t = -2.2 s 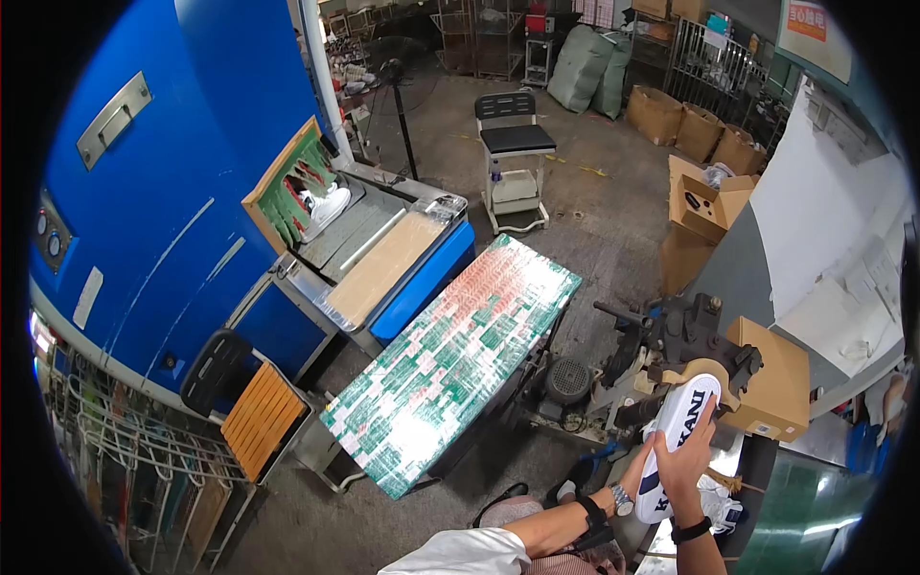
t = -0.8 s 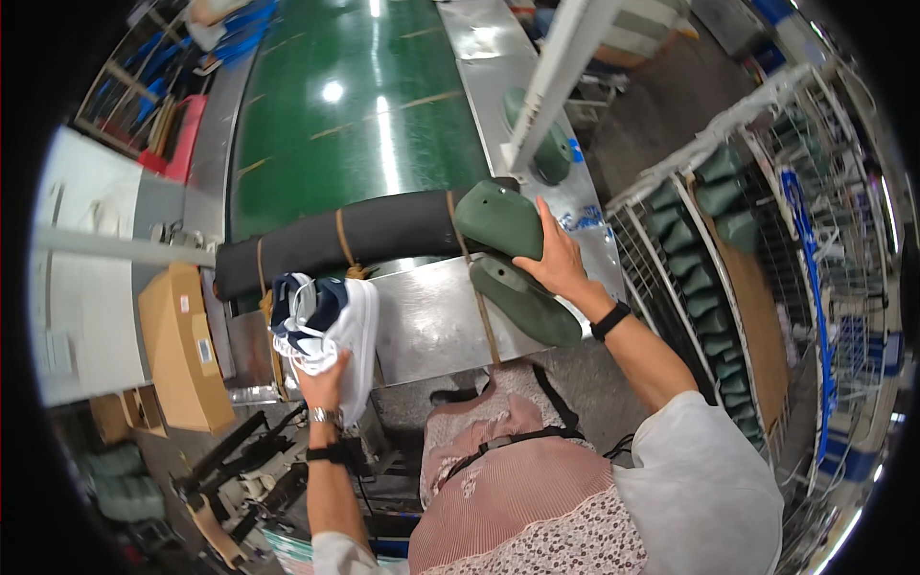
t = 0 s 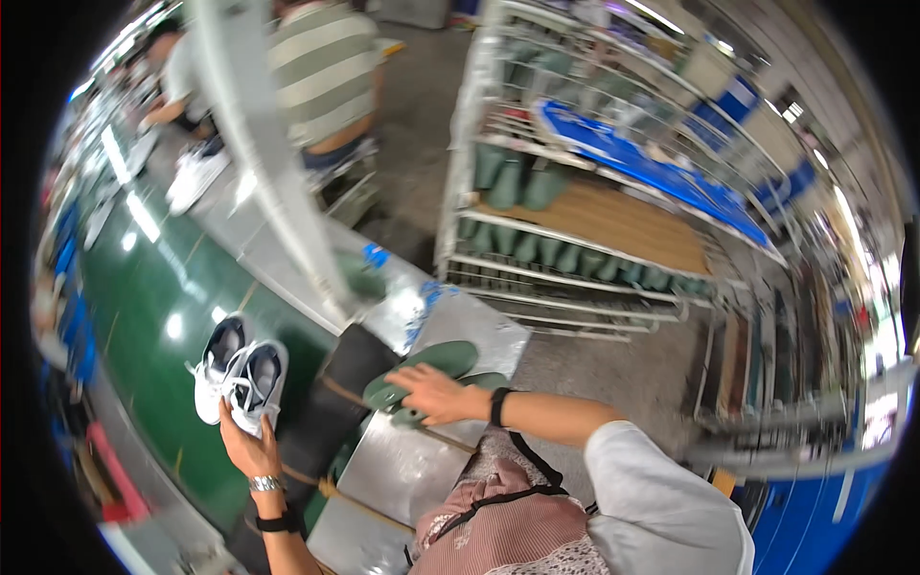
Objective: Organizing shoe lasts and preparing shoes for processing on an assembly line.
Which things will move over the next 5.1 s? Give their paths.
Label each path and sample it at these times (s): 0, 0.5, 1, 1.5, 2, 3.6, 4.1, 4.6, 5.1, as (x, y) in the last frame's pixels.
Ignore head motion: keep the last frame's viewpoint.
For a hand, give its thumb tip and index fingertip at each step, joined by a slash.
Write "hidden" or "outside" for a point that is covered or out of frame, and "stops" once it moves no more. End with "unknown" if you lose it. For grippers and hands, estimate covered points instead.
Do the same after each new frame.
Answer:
white and navy sneaker: (259, 387) (237, 340) stops
white and navy sneaker: (217, 368) (212, 308) stops
green shoe last: (423, 372) (441, 391) (564, 285) (508, 166) hidden hidden hidden hidden hidden
green shoe last: (471, 387) (482, 390) (584, 298) (601, 245) hidden hidden hidden hidden hidden
left hand: (258, 418)/(223, 399) (428, 408)/(418, 405) (577, 328)/(532, 286) (534, 200)/(520, 171) (543, 228)/(544, 213) (429, 456)/(420, 455) (414, 483)/(408, 483) (393, 478)/(391, 480) (407, 459)/(408, 463)
right hand: (426, 422)/(416, 409) (488, 411)/(501, 401) (612, 318)/(592, 309) (622, 209)/(605, 207) (615, 261)/(613, 258) unknown

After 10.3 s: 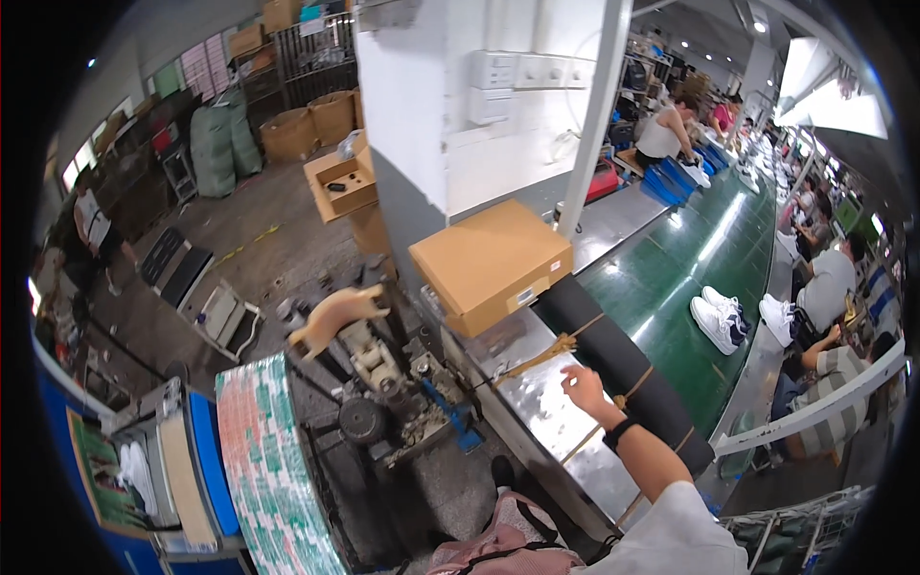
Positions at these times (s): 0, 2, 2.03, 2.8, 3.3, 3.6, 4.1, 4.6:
clear bottle with steel lid: hidden (482, 484) (466, 507) outside outside (427, 554) (601, 466) (636, 469)
left hand: outside (506, 460)/(445, 425) (501, 471)/(440, 437) (493, 549)/(447, 525) (502, 543)/(457, 518) (452, 520)/(412, 505) (565, 488)/(555, 458) (606, 485)/(594, 457)
right hand: (563, 382)/(561, 373) (515, 456)/(470, 406) (505, 475)/(456, 426) outside outside (431, 556)/(385, 526) (703, 484)/(721, 484) (727, 470)/(727, 477)

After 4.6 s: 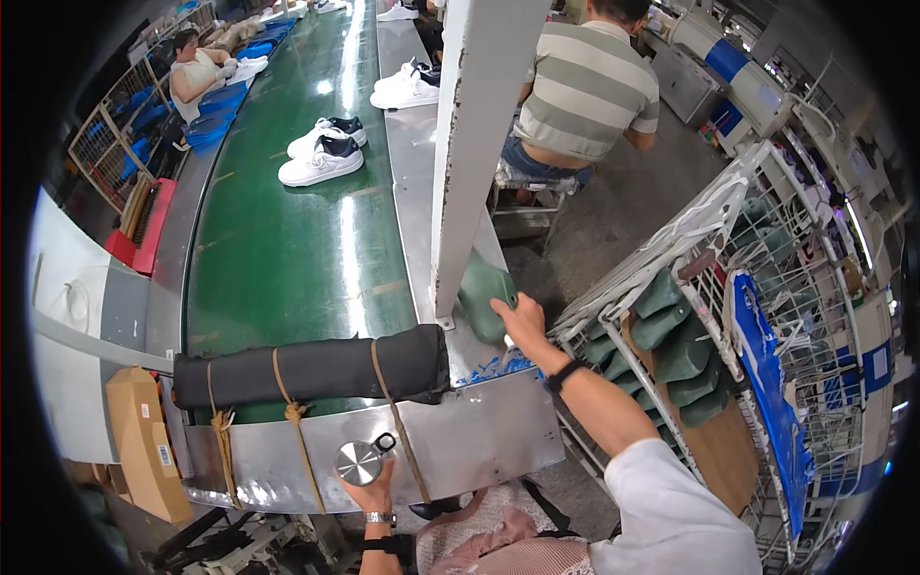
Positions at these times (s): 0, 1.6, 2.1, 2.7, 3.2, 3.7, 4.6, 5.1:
green shoe last: (486, 295) hidden outside outside outside outside outside outside
clear bottle with steel lid: (362, 466) outside stops
left hand: (391, 462)/(352, 454) outside outside outside outside outside outside outside
right hand: (495, 305)/(509, 301) outside outside outside outside outside outside outside

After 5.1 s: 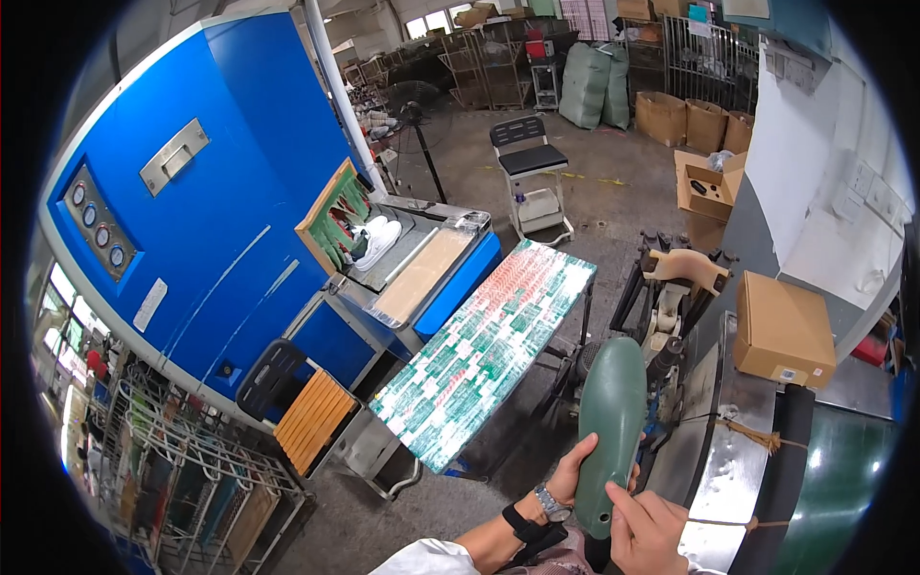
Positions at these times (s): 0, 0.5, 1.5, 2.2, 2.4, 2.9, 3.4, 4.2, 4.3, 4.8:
green shoe last: (609, 431) (615, 437) (637, 440) (638, 439) (641, 434) (643, 441) (640, 451) (586, 435) (575, 426) (582, 350)
left hand: (593, 431)/(639, 437) (599, 441)/(642, 447) (615, 444)/(655, 439) (609, 442)/(657, 437) (614, 450)/(664, 448) (613, 442)/(660, 437) (610, 441)/(653, 443) (573, 435)/(618, 442) (558, 422)/(604, 428) (558, 354)/(608, 361)
right hand: (628, 512)/(621, 492) (622, 518)/(617, 496) (634, 522)/(664, 486) (624, 532)/(656, 492) (626, 531)/(659, 491) (629, 529)/(661, 489) (632, 527)/(663, 489) (604, 503)/(606, 479) (586, 492)/(588, 469) (604, 436)/(602, 406)

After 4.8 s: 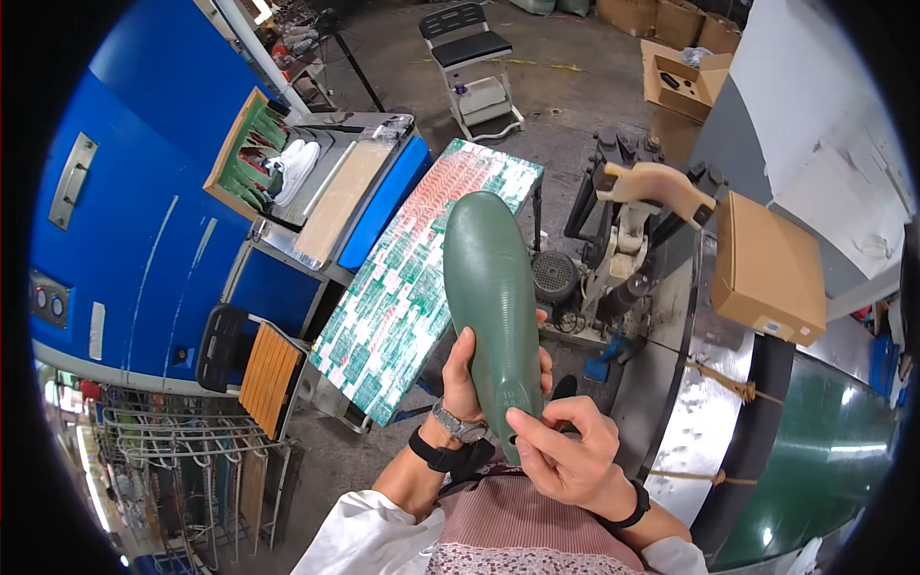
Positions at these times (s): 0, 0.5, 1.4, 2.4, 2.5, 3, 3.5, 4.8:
green shoe last: (493, 316) (474, 241) (416, 211) (450, 264) (451, 264) (447, 250) (467, 275) (588, 394)
left hand: (459, 325)/(539, 317) (444, 254)/(521, 249) (386, 230)/(463, 219) (445, 270)/(480, 271) (446, 269)/(480, 270) (440, 242)/(472, 235) (453, 259)/(484, 255) (598, 419)/(604, 386)
right hand: (524, 438)/(514, 414) (522, 355)/(502, 318) (466, 308)/(437, 274) (501, 271)/(490, 250) (500, 273)/(489, 252) (478, 222)/(480, 222) (702, 99)/(705, 77) (676, 427)/(699, 396)

